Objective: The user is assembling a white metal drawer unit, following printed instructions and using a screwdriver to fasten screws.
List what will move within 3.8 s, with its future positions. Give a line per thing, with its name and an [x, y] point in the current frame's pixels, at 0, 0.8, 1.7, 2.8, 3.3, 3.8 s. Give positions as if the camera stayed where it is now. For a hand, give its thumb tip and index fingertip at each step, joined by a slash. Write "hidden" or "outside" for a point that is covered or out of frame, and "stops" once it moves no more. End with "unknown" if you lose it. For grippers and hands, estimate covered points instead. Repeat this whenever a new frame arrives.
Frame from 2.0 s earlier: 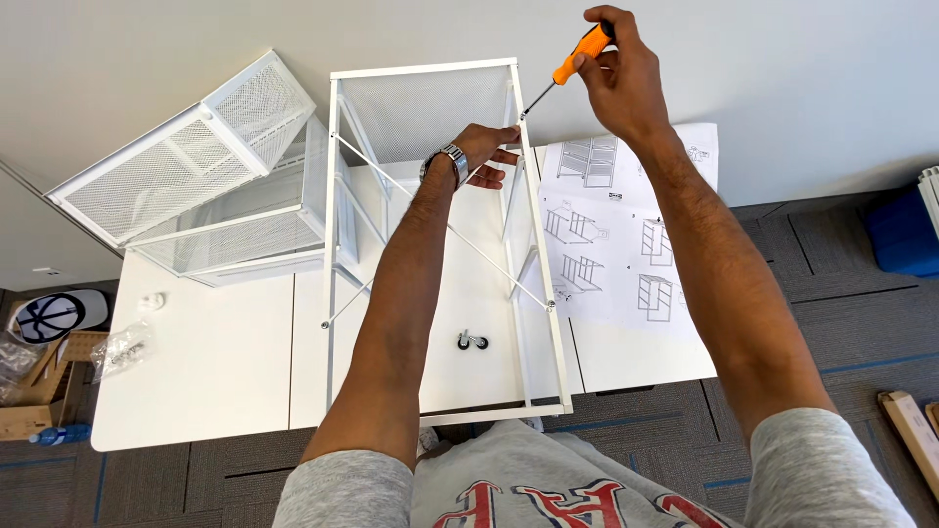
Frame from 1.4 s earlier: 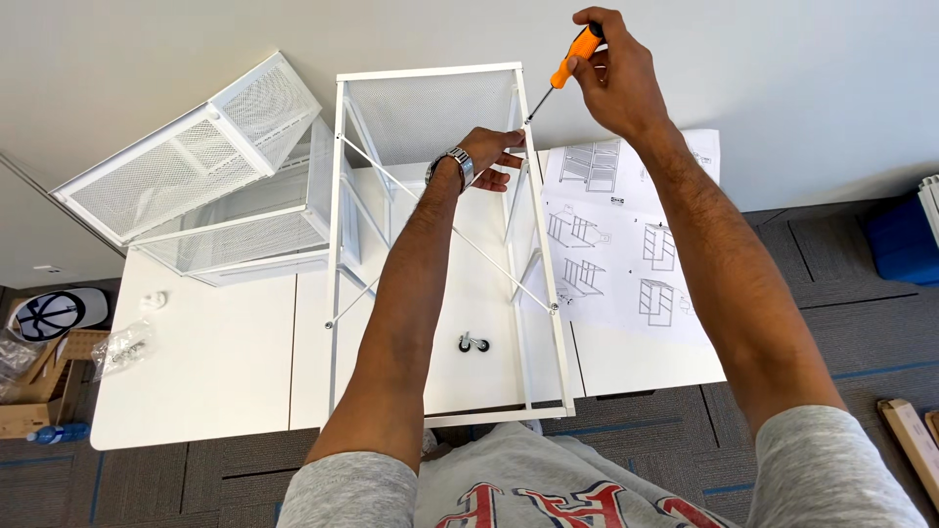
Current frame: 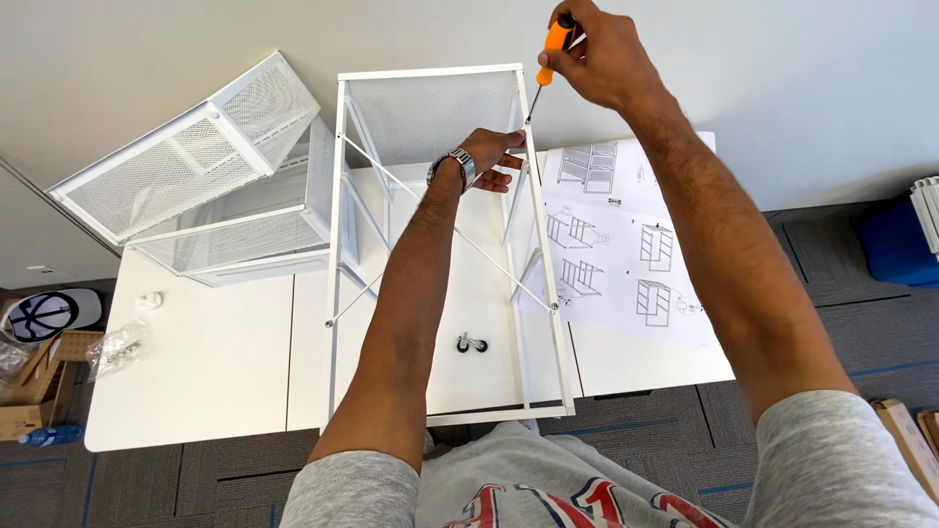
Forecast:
right hand: [541, 57]/[554, 37] [541, 58]/[527, 61] [550, 39]/[528, 52] [531, 14]/[539, 31] [536, 30]/[555, 29] [534, 29]/[556, 31]

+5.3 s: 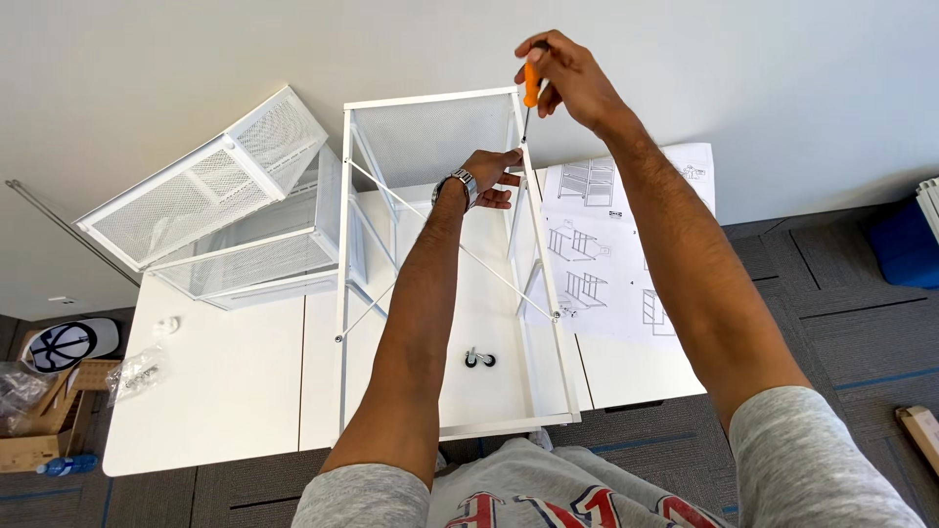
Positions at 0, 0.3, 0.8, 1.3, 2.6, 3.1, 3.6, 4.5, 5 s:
right hand: [533, 55]/[522, 63] [534, 52]/[529, 55] [527, 52]/[525, 53] [524, 57]/[533, 53] [547, 56]/[521, 52] [533, 67]/[511, 59] [526, 73]/[513, 63] [543, 76]/[521, 58] [517, 69]/[533, 63]

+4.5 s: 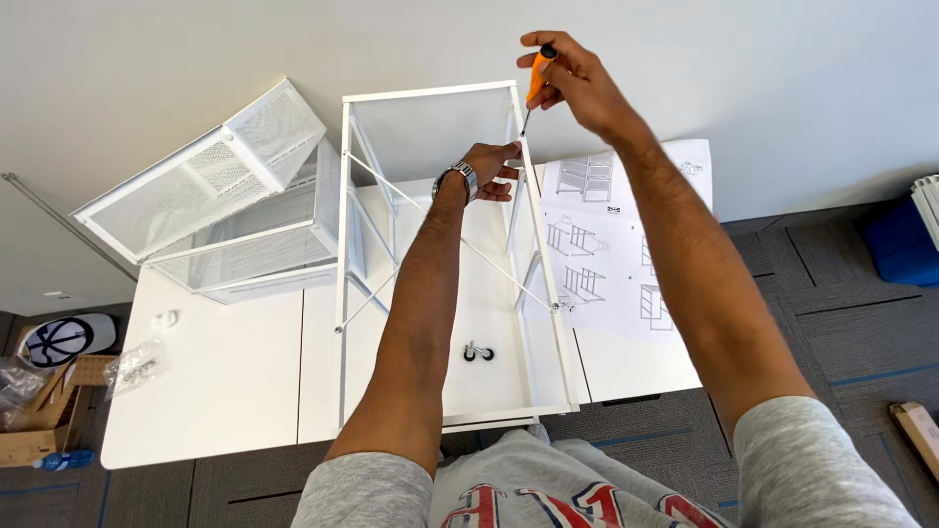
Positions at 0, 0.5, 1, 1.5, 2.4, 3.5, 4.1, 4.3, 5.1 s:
orange-handled screwdriver: [537, 84] [531, 79] [533, 74] [515, 81] [619, 202] [520, 357] [505, 338] [511, 342] [531, 346]
white metal drawer unit frame: [446, 243] [446, 243] [446, 243] [446, 244] [448, 283] stops
left hand: [519, 144]/[522, 160] [518, 143]/[521, 160] [519, 144]/[523, 161] [518, 142]/[522, 160] [330, 168]/[336, 130] [430, 383]/[432, 373] [439, 382]/[441, 367] [438, 380]/[439, 367] [463, 348]/[464, 339]
right hand: [544, 65]/[522, 47] [517, 59]/[533, 52] [529, 57]/[526, 43] [508, 78]/[506, 48] [646, 194]/[649, 190] [529, 364]/[539, 348] [514, 342]/[518, 328] [516, 345]/[520, 332] [539, 348]/[545, 339]

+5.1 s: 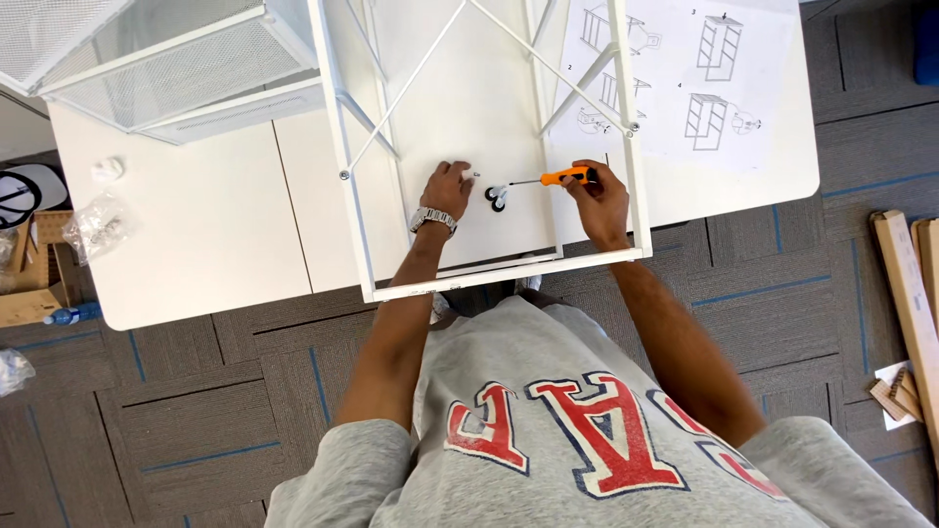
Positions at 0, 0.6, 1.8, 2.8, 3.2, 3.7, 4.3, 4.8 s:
orange-handled screwdriver: [556, 179] [540, 174] [525, 192] [538, 193] [622, 192] [791, 17] outside outside
white metal drawer unit frame: [480, 106] [480, 106] [480, 106] [480, 106] [480, 106] [480, 106] [455, 44] [450, 48]
small dark screw: [475, 175] [461, 176] [465, 193] [471, 183] [567, 160] outside outside outside
left hand: [468, 183]/[468, 172] [458, 182]/[461, 169] [462, 193]/[461, 163] [467, 190]/[469, 164] [419, 199]/[409, 179] [222, 97]/[231, 86] [378, 4]/outside [375, 1]/outside
right hand: [565, 181]/[572, 169] [560, 174]/[564, 163] [543, 192]/[548, 176] [565, 196]/[559, 192] [645, 194]/[632, 193] [830, 36]/[798, 26] outside outside

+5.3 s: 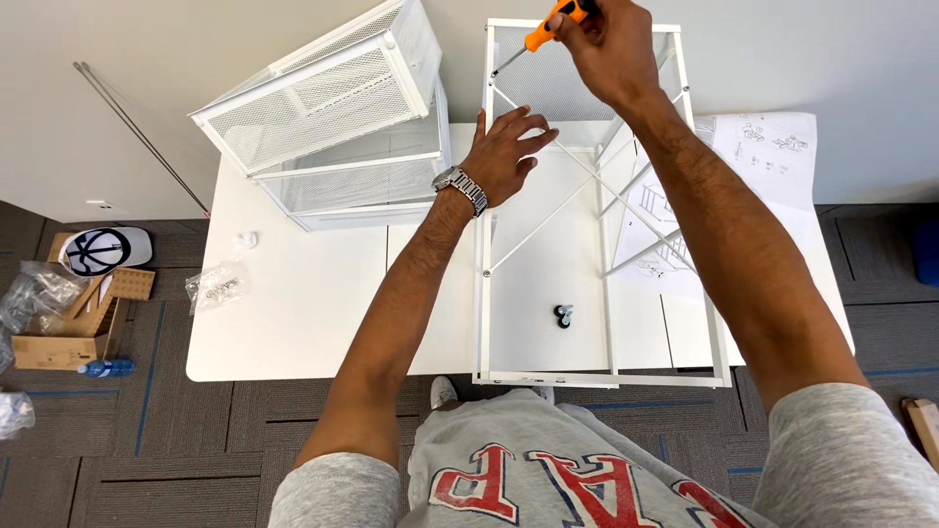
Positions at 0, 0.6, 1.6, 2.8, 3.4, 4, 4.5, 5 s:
orange-handled screwdriver: [540, 35] [527, 38] [501, 31] [504, 34] [490, 33] [486, 37] [494, 37] [492, 30]
right hand: [550, 12]/[570, 22] [533, 20]/[555, 23] [503, 4]/[505, 18] outside/[505, 9] outside/[482, 17] outside/[478, 33] [467, 10]/[498, 19] outside/[485, 23]

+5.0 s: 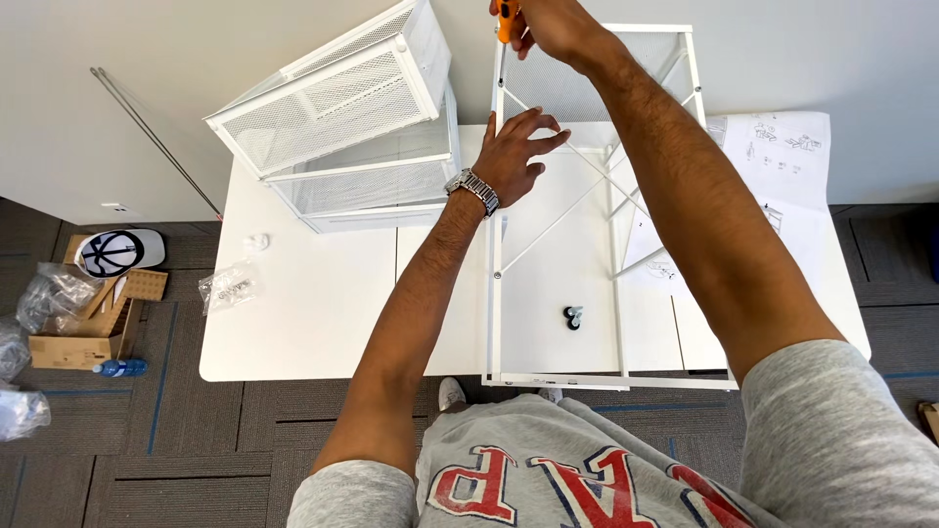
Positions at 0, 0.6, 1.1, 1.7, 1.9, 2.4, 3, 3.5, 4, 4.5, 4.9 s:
right hand: outside/[498, 22] outside/[497, 28] outside/[499, 25] outside/[505, 27] outside/[495, 25] outside/[499, 25] outside/[507, 29] outside/[502, 21] [497, 1]/[507, 29] [523, 1]/[511, 28] [533, 3]/[494, 18]

